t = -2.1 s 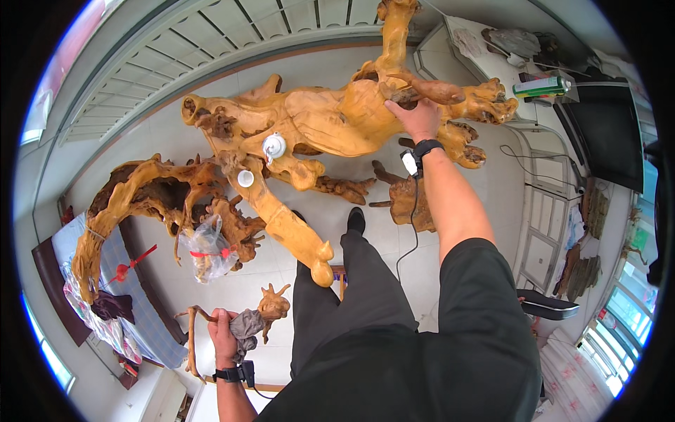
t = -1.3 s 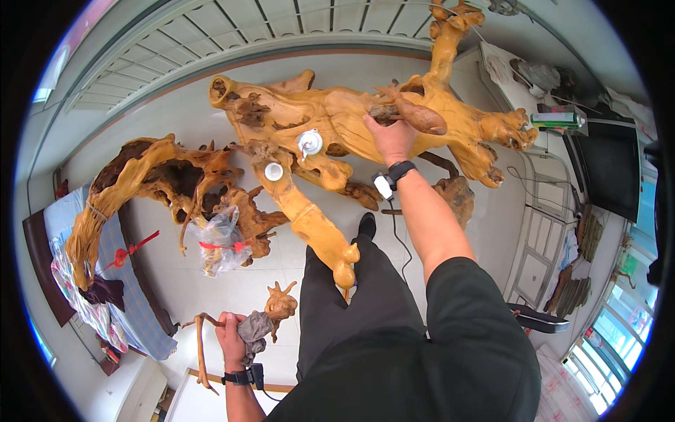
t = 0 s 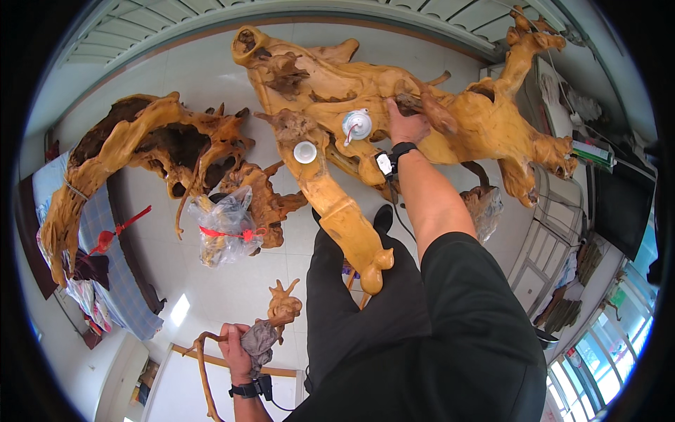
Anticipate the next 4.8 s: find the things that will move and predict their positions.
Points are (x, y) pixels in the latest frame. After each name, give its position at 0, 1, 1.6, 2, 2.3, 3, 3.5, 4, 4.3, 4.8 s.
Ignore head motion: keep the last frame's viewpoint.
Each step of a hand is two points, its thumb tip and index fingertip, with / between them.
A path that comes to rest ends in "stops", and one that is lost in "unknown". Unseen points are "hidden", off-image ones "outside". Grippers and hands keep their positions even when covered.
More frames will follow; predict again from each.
root carving with a long curved branch: (228, 338) (228, 351) (229, 344) (224, 340) (222, 338) (244, 328) (531, 369) (640, 299) hidden (646, 245)
grey cleaning cloth: (258, 341) (257, 350) (256, 348) (253, 342) (251, 341) (273, 331) (418, 381) (556, 307) (563, 283) (554, 379)
left hand: (231, 326)/(242, 334) (230, 337)/(242, 345) (233, 335)/(243, 341) (230, 328)/(240, 335) (227, 326)/(237, 333) (242, 312)/(254, 318) (395, 382)/(383, 349) (507, 361)/(508, 328) (563, 298)/(553, 261) (548, 390)/(551, 378)
right hand: (388, 103)/(424, 113) (286, 98)/(313, 76) (296, 91)/(309, 82) (307, 88)/(305, 77) (308, 87)/(304, 73) (276, 328)/(232, 305) (496, 391)/(498, 373) unknown

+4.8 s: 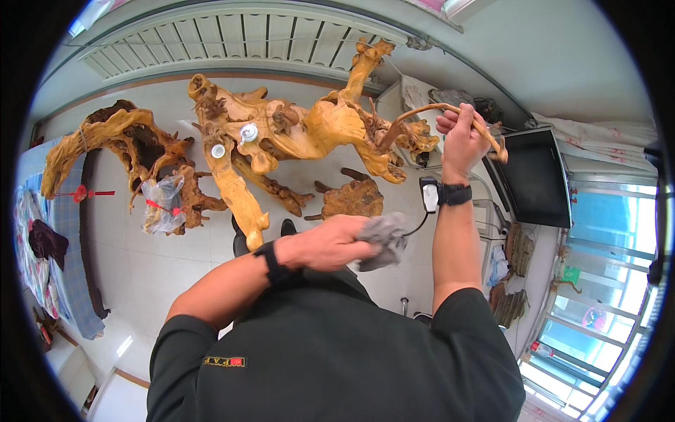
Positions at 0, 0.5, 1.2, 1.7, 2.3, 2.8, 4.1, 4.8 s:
root carving with a long curved branch: (445, 108) (396, 81) (382, 79) (387, 72) (377, 78) (379, 77) (378, 77) (362, 89)
grey cleaning cloth: (383, 239) (236, 259) (213, 288) (211, 295) (217, 295) (219, 286) (214, 284) (251, 257)
left hand: (379, 250)/(383, 244) (205, 250)/(225, 244) (183, 286)/(194, 282) (184, 289)/(195, 286) (188, 292)/(198, 289) (189, 285)/(200, 282) (186, 281)/(197, 279) (235, 248)/(240, 244)
right hand: (468, 105)/(457, 105) (423, 77)/(417, 78) (420, 70)/(409, 73) (397, 63)/(390, 70) (370, 83)/(369, 87) (369, 82)/(368, 87) (370, 79)/(373, 96) (319, 228)/(323, 209)

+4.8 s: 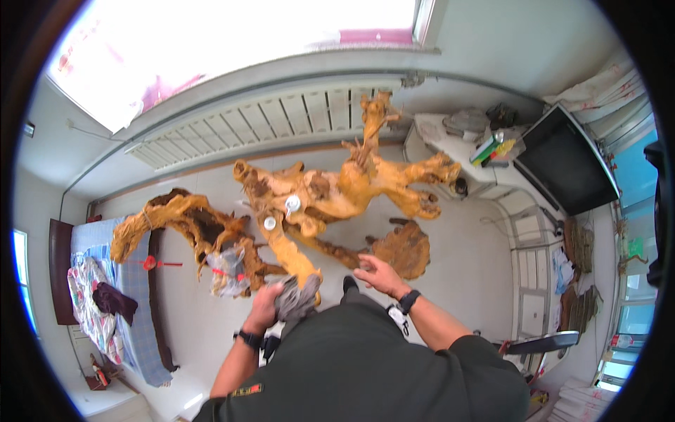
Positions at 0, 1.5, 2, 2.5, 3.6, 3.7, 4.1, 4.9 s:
grey cleaning cloth: (296, 299) (270, 333) (423, 285) (428, 267) (377, 331) (374, 330) (368, 331) (308, 417)
wooden folding stool with purple woven seat: hidden hidden hidden (348, 349) (348, 349) (348, 349) (350, 348) outside
left hand: (282, 292)/(287, 289) (235, 304)/(267, 316) (268, 357)/(273, 356) (353, 412)/(356, 410) (357, 420)/(362, 421) outside outside outside
right hand: (356, 271)/(360, 256) (279, 320)/(265, 311) (427, 271)/(425, 268) (423, 256)/(421, 255) (367, 327)/(366, 317) (366, 326)/(366, 315) (361, 329)/(362, 322) outside

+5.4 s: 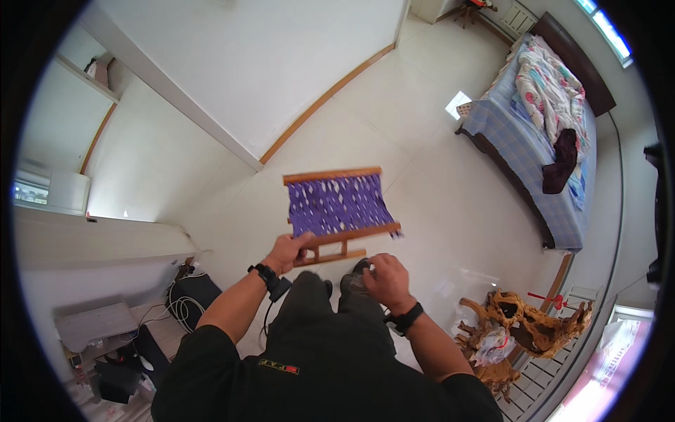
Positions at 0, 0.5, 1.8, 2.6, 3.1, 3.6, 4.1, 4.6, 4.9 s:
grey cleaning cloth: (362, 273) (389, 341) (365, 365) outside outside outside outside outside outside
wooden folding stool with purple woven seat: (340, 213) (293, 145) hidden hidden hidden hidden hidden hidden hidden
left hand: (308, 233)/(310, 241) (277, 155)/(280, 161) (373, 357)/(370, 368) outside outside outside outside outside outside
right hand: (368, 270)/(372, 265) (398, 325)/(404, 330) (353, 373)/(377, 375) outside outside outside outside outside outside

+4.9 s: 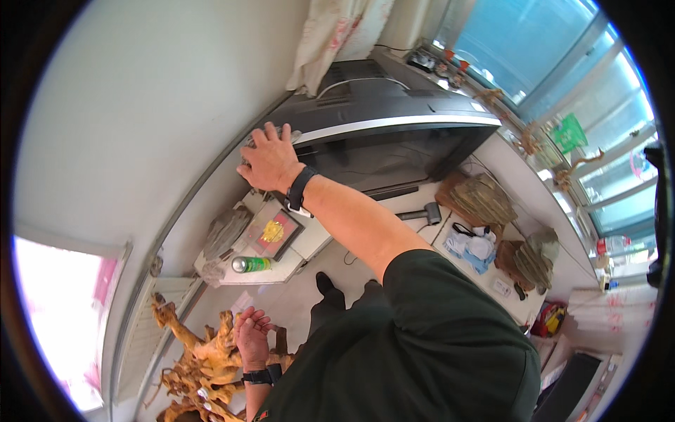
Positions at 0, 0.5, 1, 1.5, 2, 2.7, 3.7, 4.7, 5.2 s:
grey cleaning cloth: (270, 137) (443, 121) (382, 101) (355, 91) (273, 120) hidden (416, 102) (227, 234) (211, 236)
left hand: (249, 320)/(252, 308) (270, 282)/(274, 273) (301, 259)/(304, 253) (273, 294)/(277, 287) (254, 281)/(258, 275) (272, 284)/(277, 279) (292, 270)/(294, 266) (228, 271)/(222, 269) (226, 255)/(208, 245)
right hand: (251, 168)/(252, 152) (446, 111)/(446, 108) (360, 109)/(358, 99) (356, 100)/(355, 93) (286, 141)/(281, 135) (369, 88)/(371, 90) (420, 110)/(414, 98) (222, 231)/(223, 221) (215, 235)/(209, 232)

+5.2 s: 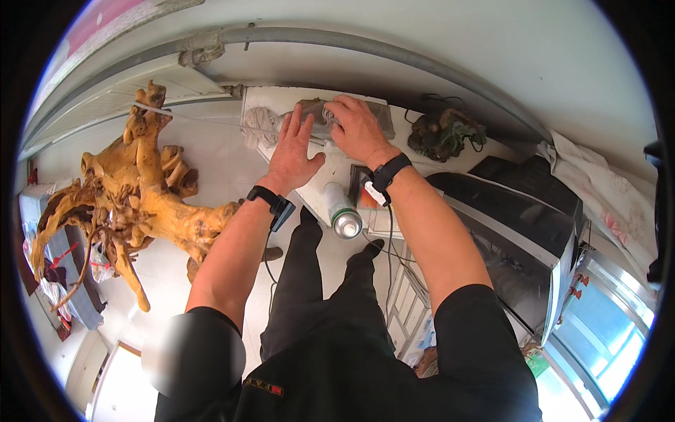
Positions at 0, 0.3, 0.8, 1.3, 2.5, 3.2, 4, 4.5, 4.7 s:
grey cleaning cloth: (331, 116) (377, 110) (386, 119) (379, 139) (382, 147) (367, 156) (343, 149) (341, 146) (376, 141)
left hand: (319, 156)/(309, 115) (316, 157)/(311, 116) (313, 157)/(311, 116) (310, 157)/(311, 115) (293, 150)/(292, 106) (290, 149)/(292, 107) (286, 152)/(293, 108) (288, 153)/(293, 110) (291, 154)/(297, 112)
right hand: (339, 123)/(335, 106) (374, 111)/(366, 106) (389, 126)/(384, 113) (378, 141)/(386, 131) (387, 144)/(393, 143) (372, 145)/(366, 145) (347, 139)/(343, 137) (345, 142)/(338, 140) (385, 132)/(383, 133)

